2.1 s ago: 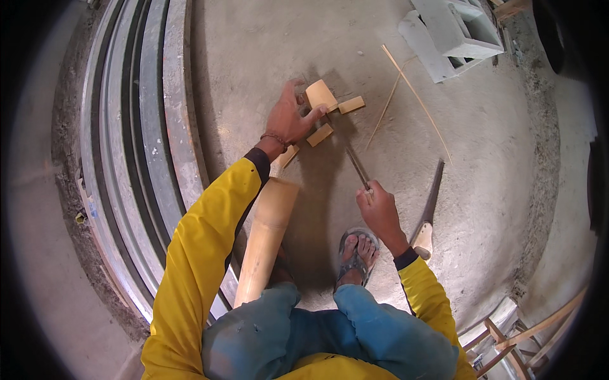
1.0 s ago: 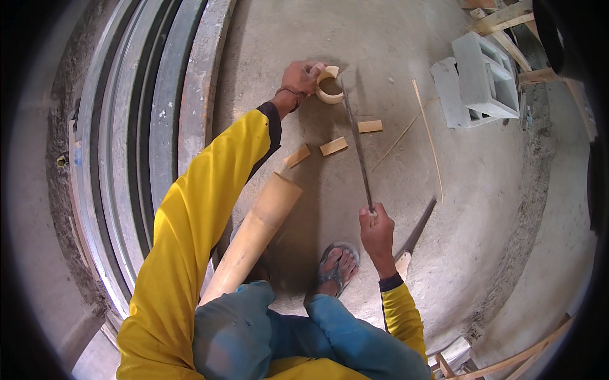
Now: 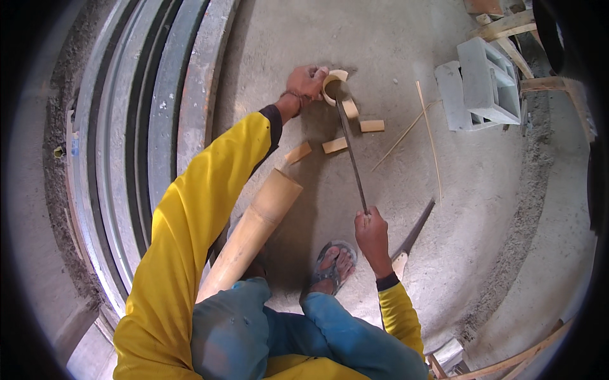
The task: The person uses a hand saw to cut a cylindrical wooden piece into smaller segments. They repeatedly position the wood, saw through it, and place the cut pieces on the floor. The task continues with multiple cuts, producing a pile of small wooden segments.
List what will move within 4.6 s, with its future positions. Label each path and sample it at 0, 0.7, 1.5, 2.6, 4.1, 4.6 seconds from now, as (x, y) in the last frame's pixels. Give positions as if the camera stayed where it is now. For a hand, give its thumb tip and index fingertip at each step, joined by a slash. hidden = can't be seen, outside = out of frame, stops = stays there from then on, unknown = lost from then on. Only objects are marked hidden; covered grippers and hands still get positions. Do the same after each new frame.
machete with wooden handle: (354, 161) (372, 170) (388, 160) (359, 172) stops
curved bamboo ring section: (332, 85) (335, 95) (330, 93) (326, 99) (323, 105) (323, 105)
left hand: (327, 67)/(324, 75) (325, 86)/(317, 77) (320, 77)/(318, 74) (319, 86)/(316, 84) (312, 95)/(310, 98) (314, 96)/(311, 99)
right hand: (359, 213)/(363, 212) (368, 222)/(371, 222) (369, 218)/(371, 217) (363, 223)/(366, 223) stops

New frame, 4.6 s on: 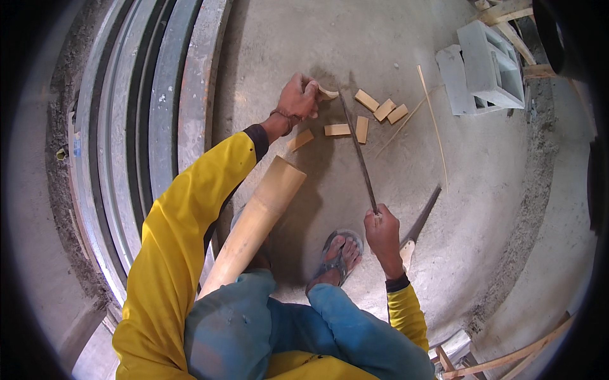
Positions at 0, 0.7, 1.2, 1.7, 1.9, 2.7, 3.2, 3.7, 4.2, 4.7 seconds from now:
machete with wooden handle: (362, 161) (362, 161) (360, 179) (355, 165) (359, 160) (352, 161) (352, 150) (356, 149) (360, 149) (355, 152)
curved bamboo ring section: (325, 92) (327, 87) (327, 83) (329, 83) (324, 87) (322, 89) (323, 89) (329, 85) (335, 85) (331, 88)
left hand: (316, 84)/(313, 87) (323, 83)/(313, 79) (321, 84)/(308, 77) (316, 90)/(311, 81) (316, 98)/(308, 90) (318, 102)/(306, 98) (318, 102)/(307, 98) (332, 99)/(313, 86) (332, 100)/(316, 88) (323, 95)/(316, 86)
right hand: (368, 213)/(371, 211) (366, 216)/(369, 214) (361, 218)/(366, 218) (354, 217)/(356, 218) (358, 216)/(361, 217) (355, 208)/(360, 207) (358, 198)/(362, 197) stops

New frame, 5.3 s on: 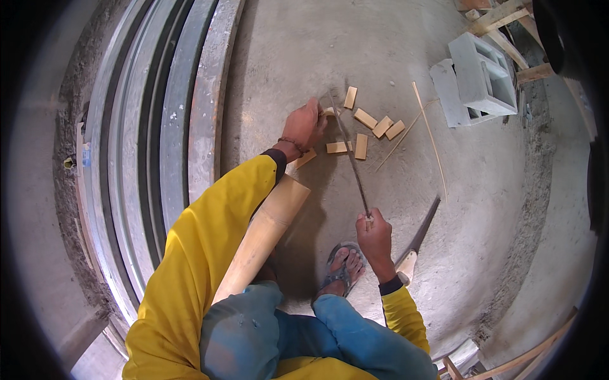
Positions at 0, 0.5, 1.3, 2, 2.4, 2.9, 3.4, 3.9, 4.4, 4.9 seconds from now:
machete with wooden handle: (354, 166) (352, 171) (355, 168) (353, 170) (354, 168) (371, 171) (373, 172) (360, 170) stops
curved bamboo ring section: (328, 112) (330, 112) (328, 111) (323, 108) (311, 100) stops
small bamboo slat: hidden hidden hidden (342, 101) (342, 101) (341, 97) (343, 102) (339, 109) (340, 115) (337, 115)
left hand: (324, 118)/(316, 110) (323, 116)/(315, 109) (325, 120)/(317, 108) (321, 125)/(313, 107) (308, 110)/(296, 95) (339, 103)/(339, 86) (328, 111)/(329, 109) (334, 116)/(325, 112) (337, 121)/(325, 118) (336, 122)/(327, 117)
right hand: (360, 216)/(364, 215) (359, 218)/(363, 217) (361, 215)/(364, 214) (361, 212)/(364, 212) (360, 220)/(363, 222) (366, 224)/(366, 227) (366, 225)/(368, 228) (362, 225)/(365, 224) (363, 222)/(366, 221) (366, 220)/(368, 219)

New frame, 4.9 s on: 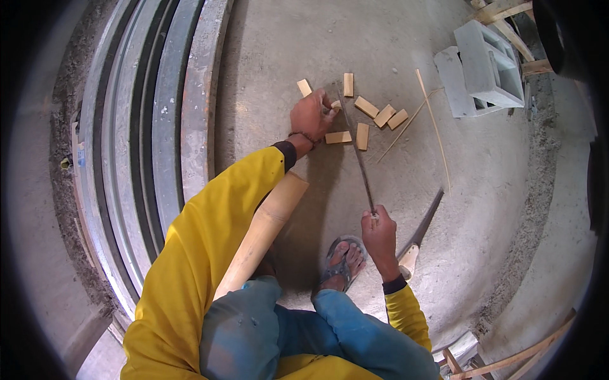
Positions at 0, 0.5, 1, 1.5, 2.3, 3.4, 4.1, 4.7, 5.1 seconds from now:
machete with wooden handle: (360, 161) (360, 159) (356, 159) (361, 160) (386, 171) (390, 174) (393, 172) (364, 164) (369, 155)
small bamboo slat: (362, 136) (362, 136) (362, 136) (362, 136) (362, 136) (362, 136) (357, 127) (336, 101) (336, 101)
small bamboo slat: (335, 105) (335, 113) (335, 113) (333, 115) (327, 74) hidden hidden hidden hidden
left hand: (336, 110)/(326, 105) (307, 109)/(302, 88) (306, 108)/(303, 91) (311, 124)/(307, 112) (298, 81)/(309, 67) (321, 103)/(322, 89) (357, 131)/(355, 121) (333, 105)/(329, 98) (334, 105)/(327, 99)
right hand: (367, 213)/(369, 212) (366, 209)/(369, 208) (364, 210)/(368, 211) (364, 219)/(367, 220) (377, 223)/(376, 226) (378, 224)/(377, 230) (380, 222)/(379, 228) (365, 215)/(369, 215) (368, 214)/(371, 214)

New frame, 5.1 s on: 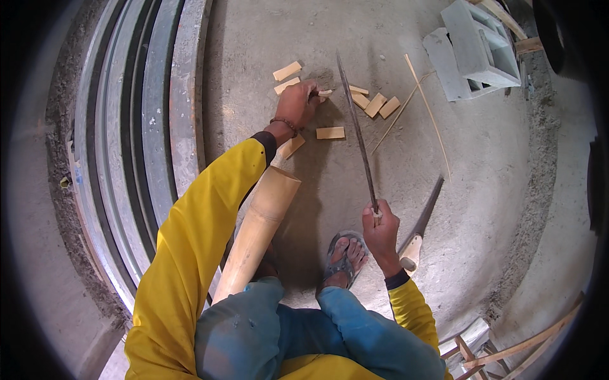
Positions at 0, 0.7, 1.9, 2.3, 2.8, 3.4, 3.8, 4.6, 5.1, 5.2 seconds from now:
machete with wooden handle: (363, 147) (359, 151) (366, 163) (390, 163) (378, 167) (365, 169) (363, 166) stops
small bamboo slat: (324, 94) (328, 94) (291, 81) stops
small bamboo slat: (360, 100) (360, 100) (360, 100) (360, 100) (350, 99) (322, 98) (330, 99) stops
left hand: (322, 99)/(315, 93) (312, 105)/(299, 83) (290, 73)/(282, 65) (346, 99)/(351, 84) (343, 101)/(349, 89) (324, 106)/(326, 92) (324, 101)/(322, 95) (319, 101)/(317, 97) (313, 107)/(305, 87) (313, 108)/(304, 88)
right hand: (365, 207)/(369, 207) (365, 203)/(370, 201) (368, 214)/(371, 216) (380, 216)/(378, 221) (375, 219)/(375, 223) (366, 222)/(367, 224) (364, 223)/(366, 221) (363, 213)/(367, 212) stops

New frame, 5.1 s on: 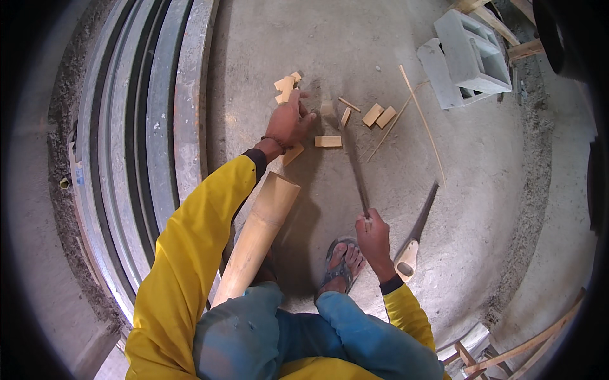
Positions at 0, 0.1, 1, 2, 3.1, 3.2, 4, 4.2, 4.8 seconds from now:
machete with wooden handle: (358, 174) (355, 172) (359, 174) (365, 176) (379, 171) (380, 171) (501, 88) (520, 71) (370, 157)
small bamboo slat: (328, 142) (328, 142) (328, 142) (328, 142) (331, 143) (332, 146) (327, 97) (321, 83) (310, 71)
small bamboo slat: (326, 109) (326, 109) (326, 109) (298, 92) (287, 86) stops
left hand: (312, 117)/(305, 98) (311, 118)/(303, 99) (324, 116)/(316, 97) (288, 80)/(285, 84) (325, 147)/(327, 137) (326, 148)/(327, 140) (327, 102)/(323, 83) (320, 82)/(315, 69) (302, 70)/(292, 60)
right hand: (360, 217)/(363, 217) (359, 217)/(363, 217) (362, 219)/(365, 218) (367, 218)/(364, 226) (370, 221)/(368, 225) (370, 222)/(368, 225) (491, 139)/(470, 141) (520, 119)/(501, 118) (367, 210)/(365, 215)

